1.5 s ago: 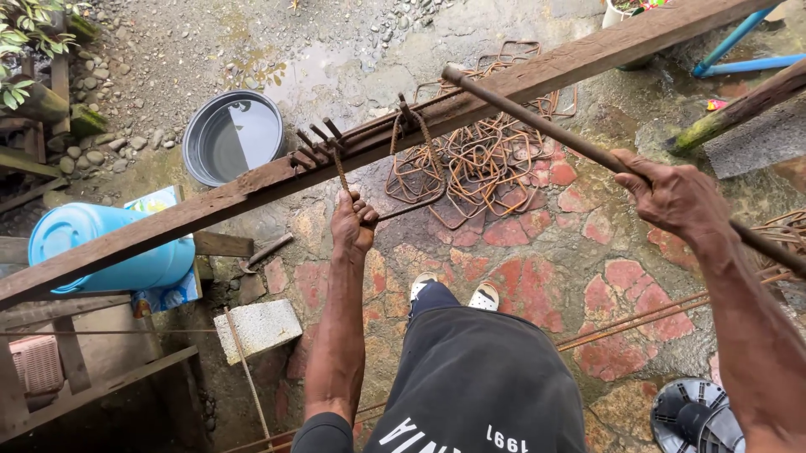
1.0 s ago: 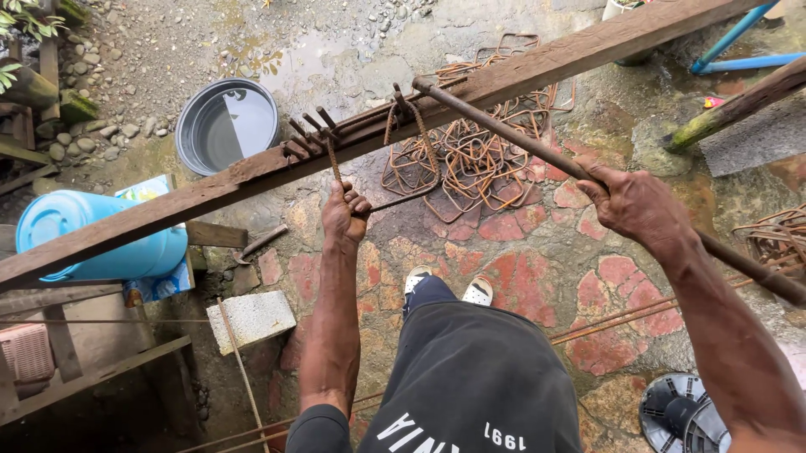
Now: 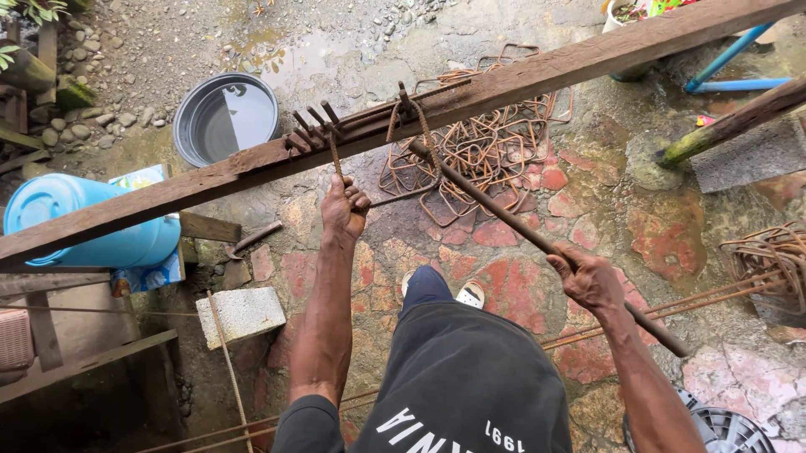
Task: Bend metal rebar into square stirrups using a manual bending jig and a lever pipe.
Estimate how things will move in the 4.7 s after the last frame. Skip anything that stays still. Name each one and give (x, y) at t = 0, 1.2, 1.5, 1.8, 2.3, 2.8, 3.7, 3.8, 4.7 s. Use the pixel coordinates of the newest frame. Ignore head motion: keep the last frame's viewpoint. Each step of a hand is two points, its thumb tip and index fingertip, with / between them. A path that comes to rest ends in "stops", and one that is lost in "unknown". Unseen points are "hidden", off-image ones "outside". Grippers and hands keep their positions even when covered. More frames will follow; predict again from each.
long steel lever pipe: (548, 248) (581, 292) (614, 239) (632, 194) (646, 89) (592, 46) (578, 48) stops
left hand: (333, 174)/(347, 180) (328, 174)/(342, 180) (326, 172)/(342, 179) (327, 174)/(340, 180) (321, 187)/(342, 183) (320, 185)/(341, 186) (325, 184)/(342, 187) stops
right hand: (551, 257)/(551, 247) (567, 301)/(579, 277) (607, 251)/(619, 230) (624, 200)/(621, 179) (649, 81)/(652, 79) (581, 42)/(581, 33) (594, 38)/(582, 36) (600, 35)/(583, 36) (593, 38)/(581, 38)

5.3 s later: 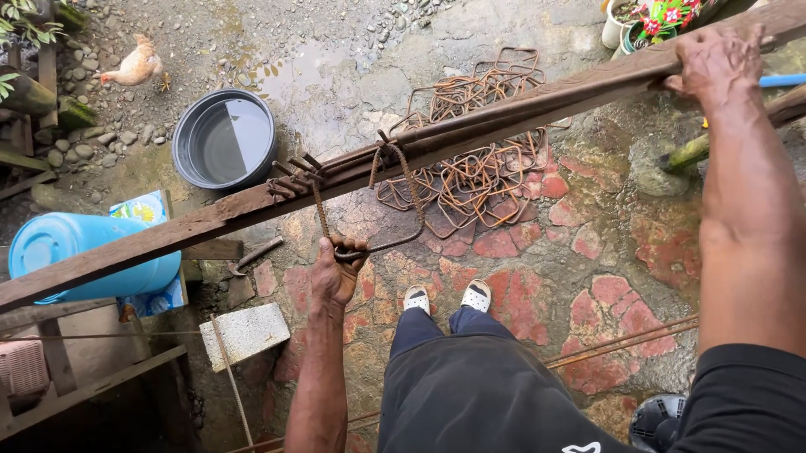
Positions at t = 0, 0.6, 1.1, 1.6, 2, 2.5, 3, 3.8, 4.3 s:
long steel lever pipe: (586, 89) (586, 96) (588, 97) (581, 119) (569, 111) (564, 193) (517, 270) (541, 261) (550, 261)
left hand: (322, 238)/(338, 241) (320, 238)/(338, 242) (444, 244)/(421, 228) (428, 225)/(416, 238) (433, 219)/(417, 230) (433, 224)/(422, 231) (429, 232)/(418, 239) (345, 244)/(337, 232) (327, 224)/(333, 229)
right hand: (660, 84)/(689, 66) (646, 83)/(695, 88) (681, 85)/(685, 74) (683, 104)/(706, 119) (682, 99)/(697, 100) (664, 256)/(681, 261) (580, 393)/(584, 370) (617, 347)/(626, 384) (616, 353)/(621, 377)

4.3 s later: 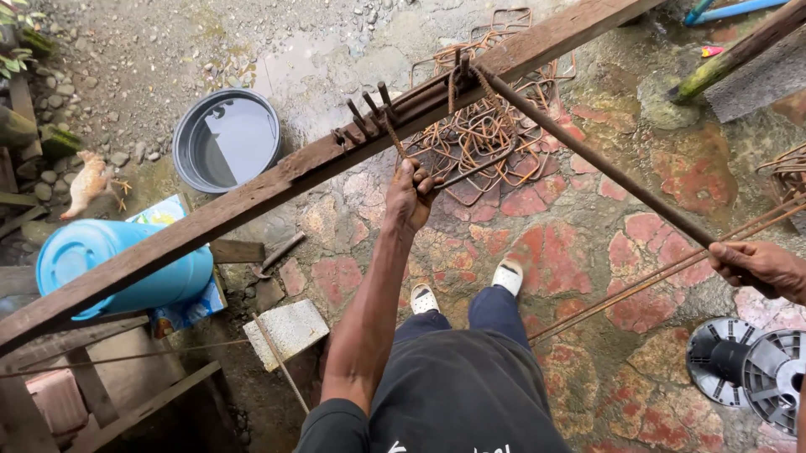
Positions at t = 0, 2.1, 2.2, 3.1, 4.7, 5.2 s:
long steel lever pipe: (617, 176) hidden (618, 173) (543, 235) hidden hidden
left hand: (407, 160)/(415, 164) (437, 169)/(446, 162) (446, 165)/(446, 151) (396, 149)/(411, 167) (396, 138)/(409, 153) (402, 135)/(415, 155)

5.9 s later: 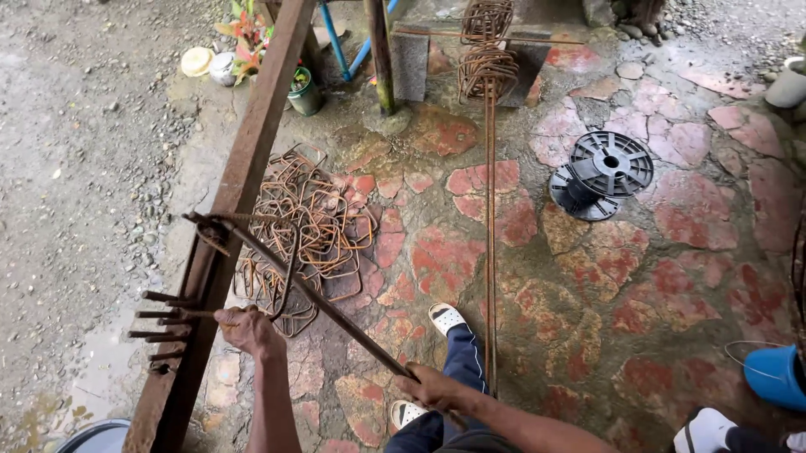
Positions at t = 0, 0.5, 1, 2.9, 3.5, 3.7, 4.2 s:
long steel lever pipe: (334, 315) (439, 355) (489, 329) (403, 190) (440, 142) (418, 137) (416, 132)
left hand: (217, 312)/(238, 316) (216, 310)/(237, 319) (215, 312)/(239, 318) (231, 292)/(224, 279) (221, 313)/(229, 299) (230, 313)/(242, 297) (214, 318)/(230, 308)
right hand: (395, 382)/(397, 387) (499, 410)/(512, 419) (491, 346)/(508, 365) (424, 195)/(430, 187) (424, 166)/(412, 159) (410, 152)/(394, 141) (415, 150)/(397, 136)

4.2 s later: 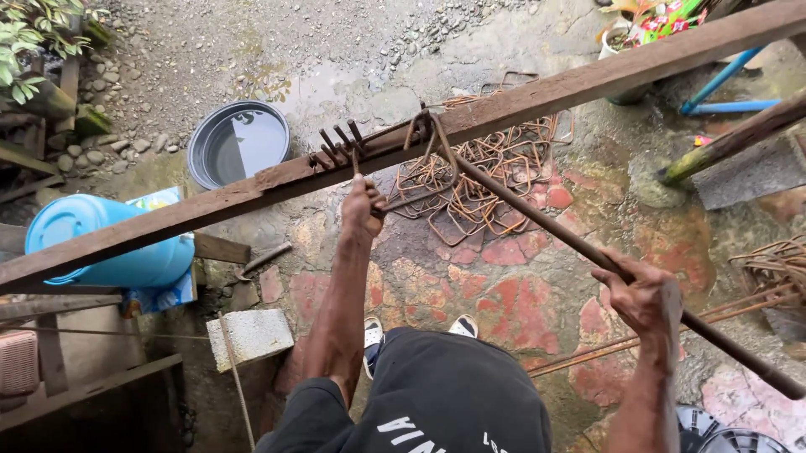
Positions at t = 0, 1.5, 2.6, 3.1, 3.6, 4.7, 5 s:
long steel lever pipe: (617, 268) (578, 307) (724, 267) (697, 212) (633, 212) (692, 267) (677, 252)
square rusty rebar stirrup: (405, 164) (411, 121) (490, 220) (484, 237) (482, 252) (495, 267) (500, 268)
left hand: (358, 177)/(369, 184) (363, 123)/(371, 142) (409, 210)/(417, 241) (416, 214)/(413, 244) (416, 227)/(423, 257) (422, 234)/(427, 268) (426, 238)/(430, 273)
right hand: (594, 275)/(600, 249) (561, 308)/(569, 293) (650, 268)/(636, 299) (563, 219)/(539, 218) (558, 245)/(538, 235) (577, 277)/(550, 251) (585, 274)/(558, 264)

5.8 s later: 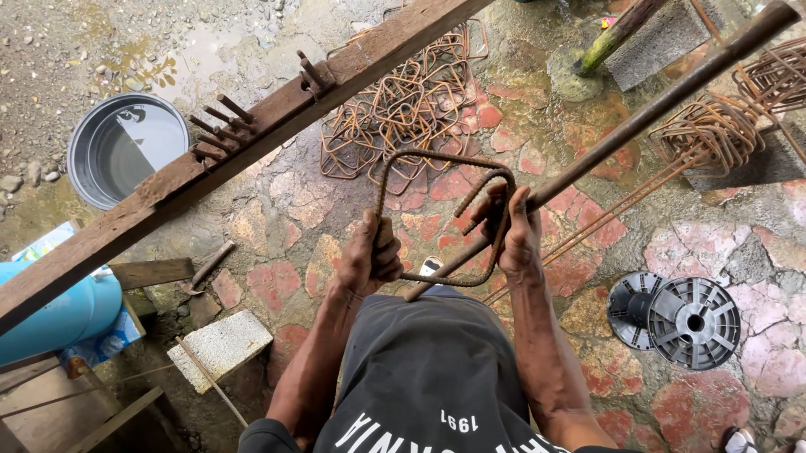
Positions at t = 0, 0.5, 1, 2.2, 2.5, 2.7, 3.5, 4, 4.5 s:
long steel lever pipe: (592, 159) (612, 171) (571, 135) (562, 124) (537, 134) (528, 151) (513, 182) (641, 136) (702, 164)
square rusty rebar stirrup: (441, 218) (447, 218) (427, 217) (406, 215) (401, 204) (395, 208) (380, 224) (452, 180) (473, 163)
left hand: (365, 210)/(378, 245) (370, 214)/(378, 250) (348, 211)/(361, 244) (336, 212)/(350, 246) (328, 198)/(341, 234) (322, 195)/(334, 232) (311, 205)/(326, 237) (373, 172)/(399, 178) (439, 149)/(454, 160)
right hand: (525, 189)/(493, 189) (539, 183)/(498, 196) (503, 174)/(480, 198) (483, 165)/(456, 181) (478, 160)/(454, 183) (475, 169)/(449, 191) (462, 191)/(435, 206) (549, 152)/(508, 157) (655, 177)/(642, 201)

